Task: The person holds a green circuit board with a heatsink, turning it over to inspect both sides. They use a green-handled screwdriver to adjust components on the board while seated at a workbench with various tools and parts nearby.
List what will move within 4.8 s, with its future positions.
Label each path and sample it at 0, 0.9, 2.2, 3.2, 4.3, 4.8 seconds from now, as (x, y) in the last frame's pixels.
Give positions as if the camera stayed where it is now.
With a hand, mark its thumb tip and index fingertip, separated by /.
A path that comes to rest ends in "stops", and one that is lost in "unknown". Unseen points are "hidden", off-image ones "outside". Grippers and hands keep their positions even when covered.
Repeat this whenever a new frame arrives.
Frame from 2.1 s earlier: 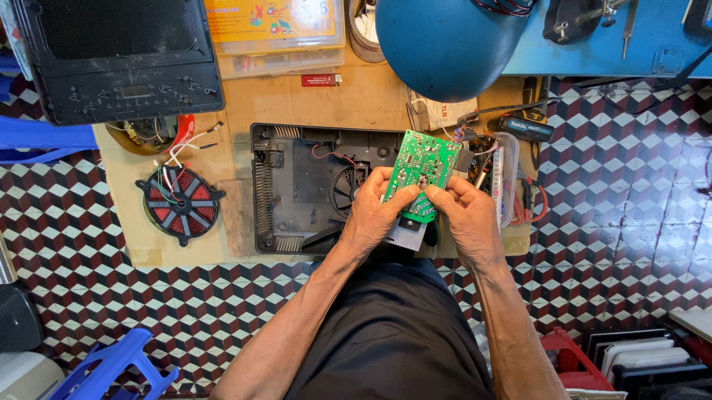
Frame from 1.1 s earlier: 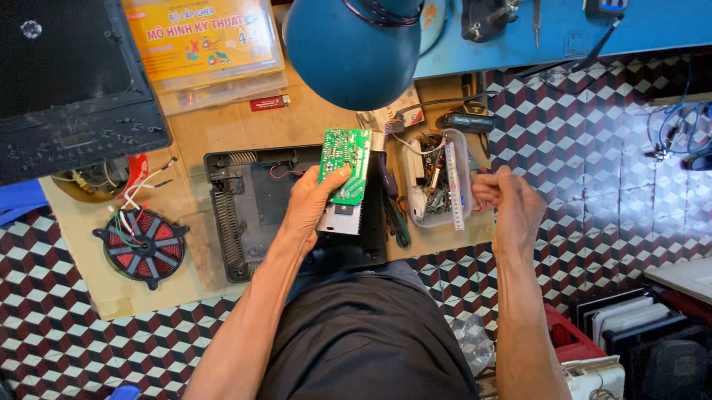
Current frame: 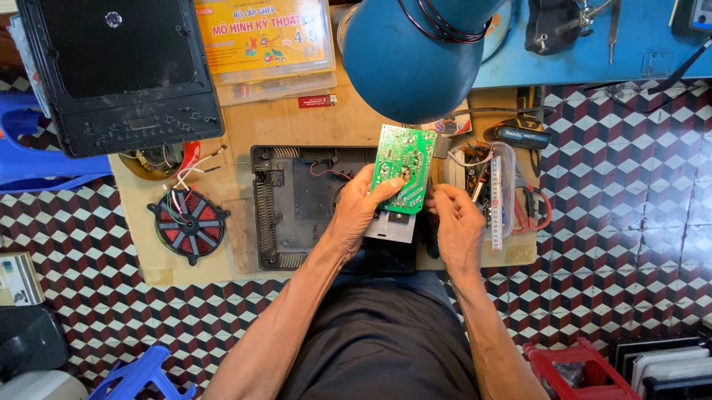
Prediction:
green circuit board with heatsink: (400, 181) (407, 176) (408, 181) (405, 189) (410, 198) (410, 197)
left hand: (398, 180)/(401, 168) (398, 184)/(403, 165) (402, 188)/(407, 173) (400, 184)/(412, 181) (404, 189)/(416, 189) (399, 188)/(415, 187)
right hand: (439, 192)/(433, 188) (422, 182)/(422, 166) (425, 183)/(420, 169) (427, 190)/(423, 177) (428, 198)/(425, 188) (432, 197)/(425, 185)

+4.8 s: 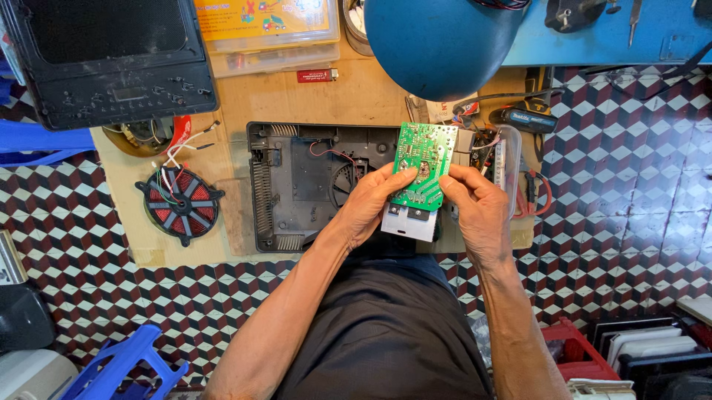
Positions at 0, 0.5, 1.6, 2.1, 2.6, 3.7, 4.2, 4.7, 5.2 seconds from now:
green circuit board with heatsink: (421, 180) (423, 179) (424, 155) (455, 174) (463, 182) (474, 186) (480, 186) (483, 182) (475, 174)
left hand: (410, 170)/(426, 170) (415, 183)/(424, 170) (428, 181)/(409, 146) (443, 205)/(412, 149) (425, 186)/(428, 171) (451, 202)/(454, 183) (459, 205)/(463, 194) (462, 200)/(468, 193) (458, 192)/(462, 173)
right hand: (443, 181)/(436, 168) (447, 180)/(438, 168) (451, 183)/(432, 162) (476, 186)/(451, 169) (486, 195)/(461, 172) (492, 190)/(472, 182) (494, 196)/(476, 190) (496, 189)/(468, 179) (486, 176)/(476, 173)

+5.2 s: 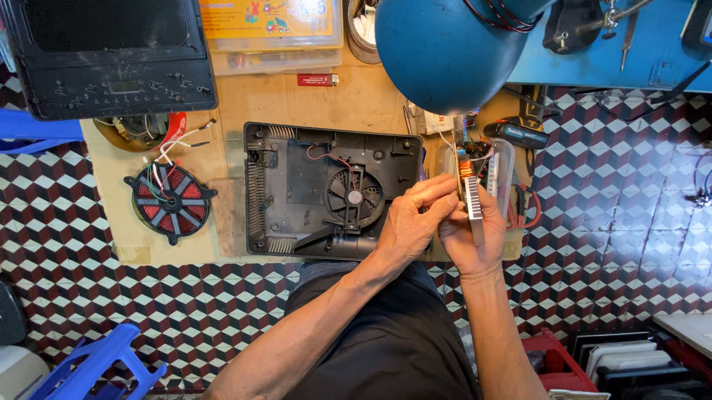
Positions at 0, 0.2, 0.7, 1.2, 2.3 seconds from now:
green circuit board with heatsink: (469, 183) (468, 179) (470, 173) (479, 168) (450, 167)
left hand: (453, 200)/(457, 182) (451, 196)/(455, 177) (447, 188)/(450, 167) (454, 187)/(458, 160) (436, 179)/(434, 170)
right hand: (480, 185)/(470, 182) (479, 181)/(467, 177) (477, 173)/(466, 170) (489, 170)/(475, 161) (435, 193)/(445, 182)

